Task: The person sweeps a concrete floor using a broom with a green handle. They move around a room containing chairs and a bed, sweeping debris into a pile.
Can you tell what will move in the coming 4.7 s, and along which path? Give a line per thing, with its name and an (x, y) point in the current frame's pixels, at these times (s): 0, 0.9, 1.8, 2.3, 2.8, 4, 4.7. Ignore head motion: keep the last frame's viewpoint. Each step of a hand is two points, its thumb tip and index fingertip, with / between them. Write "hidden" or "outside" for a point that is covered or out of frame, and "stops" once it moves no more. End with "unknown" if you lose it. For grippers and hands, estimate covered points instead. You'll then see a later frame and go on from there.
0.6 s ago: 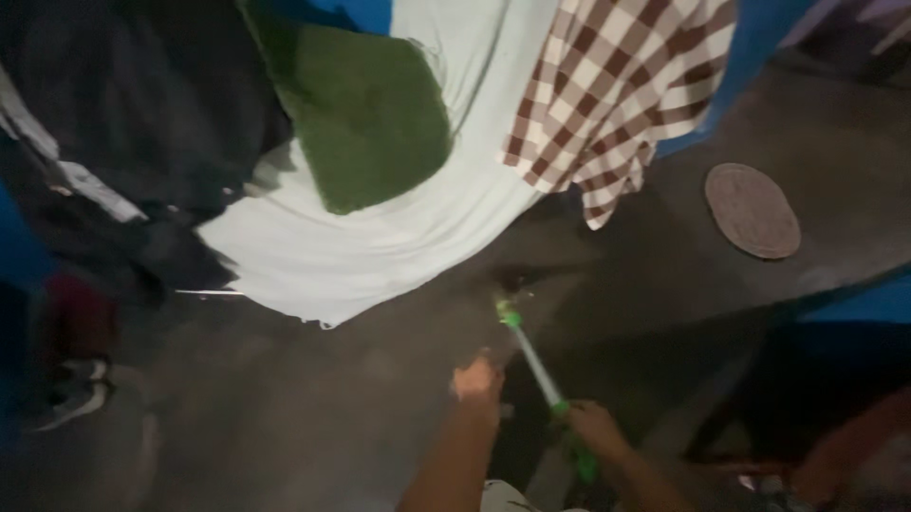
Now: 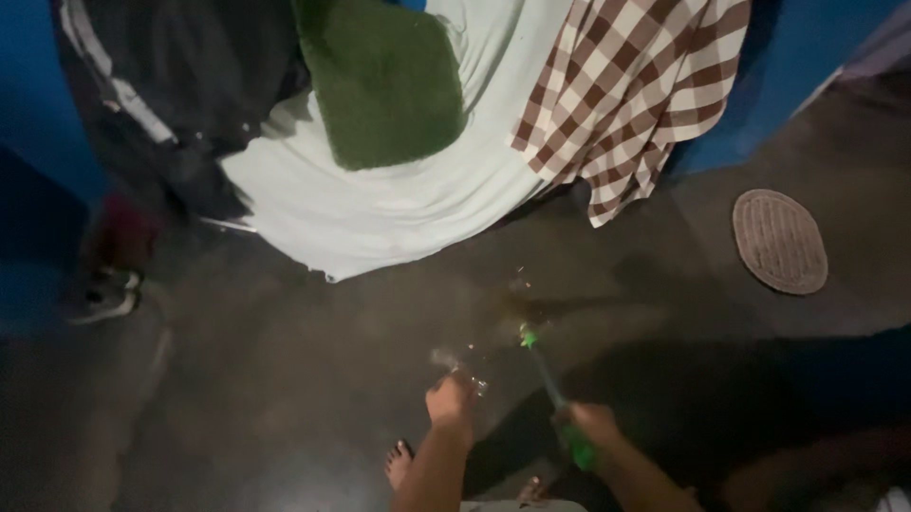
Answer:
broom with green handle: (547, 378) (548, 471) outside (693, 460) (618, 487) (601, 460) (579, 468)
left hand: (459, 370)/(460, 372) (441, 462)/(452, 468) (557, 470)/(571, 480) (586, 490)/(599, 490) (565, 494)/(576, 489) (510, 475)/(524, 479) (527, 454)/(538, 456)
right hand: (562, 412)/(556, 421) (575, 496)/(572, 506) outside/(714, 507) outside (675, 506)/(675, 509) (644, 506)/outside (632, 487)/(628, 498)

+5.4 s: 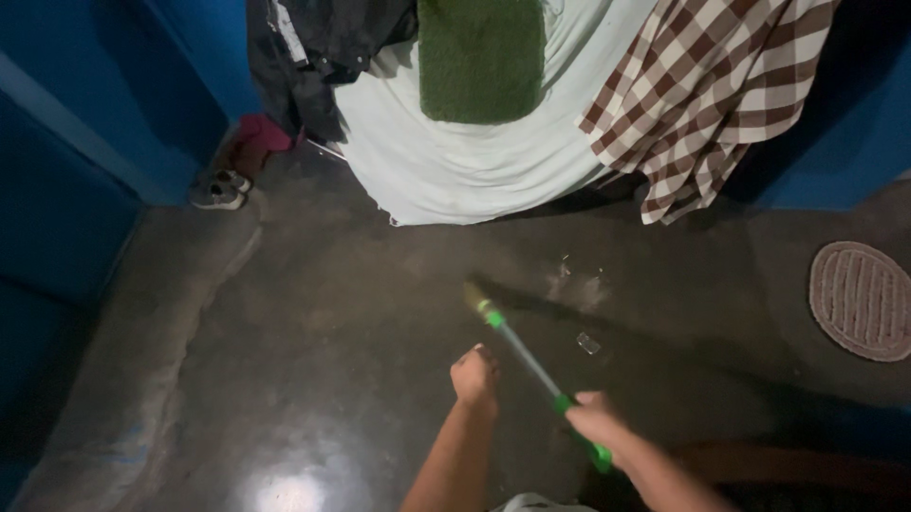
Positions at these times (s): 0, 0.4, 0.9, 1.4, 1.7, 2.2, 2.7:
broom with green handle: (528, 360) (539, 399) (571, 359) (549, 399) (601, 389) (576, 374) (599, 384)
left hand: (478, 349)/(490, 350) (467, 351)/(473, 351) (470, 354)/(476, 350) (465, 361)/(469, 355) (475, 358)/(482, 353) (502, 366)/(509, 363) (494, 338)/(501, 338)
right hand: (565, 415)/(573, 408) (566, 452)/(596, 420) (588, 421)/(586, 415) (577, 439)/(582, 440) (597, 420)/(606, 425) (596, 431)/(597, 428) (604, 408)/(610, 418)

